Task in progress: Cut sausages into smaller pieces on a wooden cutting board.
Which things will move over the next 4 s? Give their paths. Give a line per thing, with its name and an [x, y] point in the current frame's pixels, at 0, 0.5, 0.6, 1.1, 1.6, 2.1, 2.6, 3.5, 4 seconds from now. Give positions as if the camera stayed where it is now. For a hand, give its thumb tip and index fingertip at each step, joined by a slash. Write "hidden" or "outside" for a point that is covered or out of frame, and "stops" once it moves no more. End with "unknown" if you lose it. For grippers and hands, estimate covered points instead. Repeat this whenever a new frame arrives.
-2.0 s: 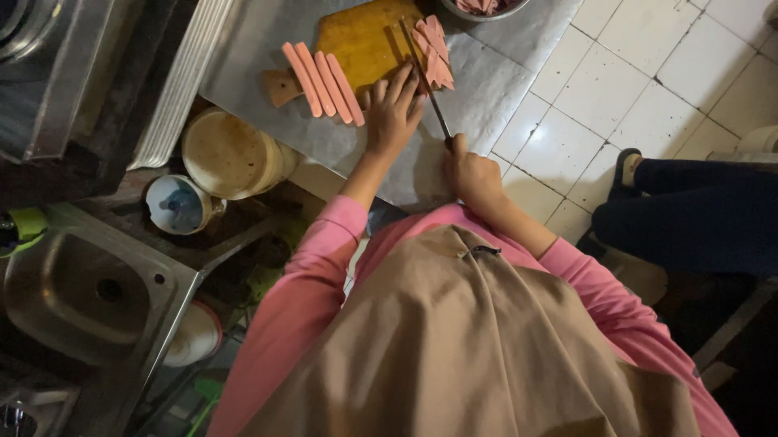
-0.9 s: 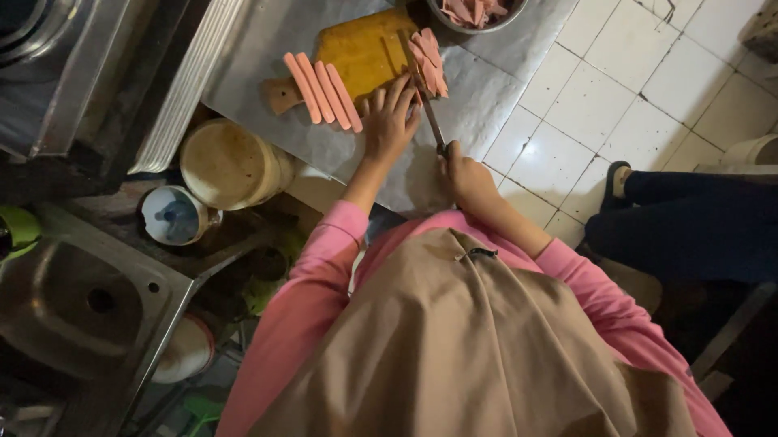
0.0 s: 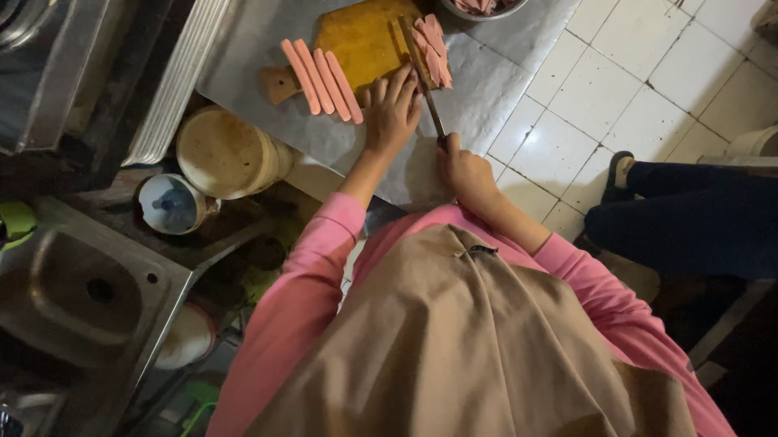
long knife with black handle: [428, 95] [423, 106] [424, 107] [434, 92] [432, 93] [434, 95] [430, 94] [433, 95] [446, 97]
partly cut pink sausage piece: [416, 80] [415, 77] [415, 76] [414, 73] [414, 57] [416, 65] [417, 75] [402, 48] hidden
left hand: [419, 95]/[414, 74] [417, 97]/[413, 77] [418, 97]/[413, 76] [414, 91]/[408, 62] [414, 85]/[412, 75] [417, 85]/[417, 90] [416, 90]/[420, 88] [402, 59]/[398, 43] [401, 45]/[376, 26]
right hand: [440, 152]/[454, 148] [445, 142]/[451, 141] [448, 145]/[454, 139] [445, 142]/[459, 139] [439, 139]/[450, 141] [439, 139]/[448, 142] [439, 139]/[444, 140] [441, 135]/[456, 130] [460, 131]/[473, 117]

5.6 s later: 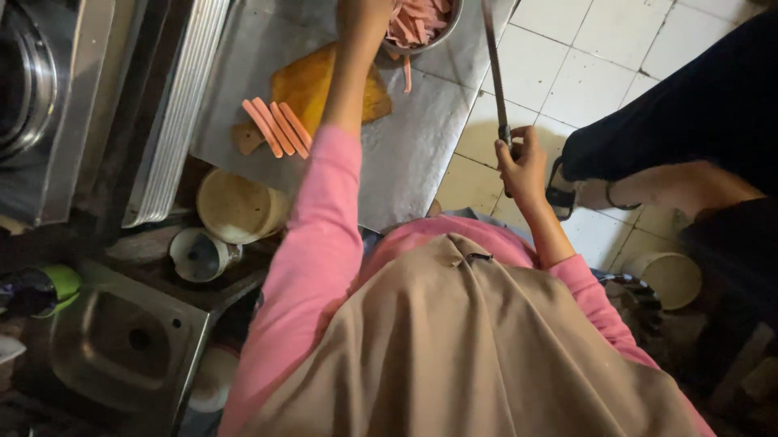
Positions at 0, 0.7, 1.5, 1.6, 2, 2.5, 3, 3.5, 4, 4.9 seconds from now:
long knife with black handle: [500, 97] [497, 99] [503, 96] [500, 98] [499, 95] [468, 106] [423, 117] [408, 125] [381, 130] [376, 119]
thin pink sausage strip: [407, 75] [407, 75] [401, 59] [399, 58] [402, 43] hidden hidden hidden hidden hidden
long pink sausage: [263, 129] [263, 129] [263, 129] [263, 129] [263, 129] [217, 123] [226, 112] [296, 109] [302, 112] [303, 113]
right hand: [500, 143]/[510, 140] [497, 147]/[506, 143] [501, 144]/[511, 140] [500, 144]/[509, 141] [498, 142]/[507, 138] [471, 159]/[476, 145] [436, 167]/[440, 152] [421, 157]/[413, 130] [410, 165]/[395, 140] [406, 154]/[387, 129]

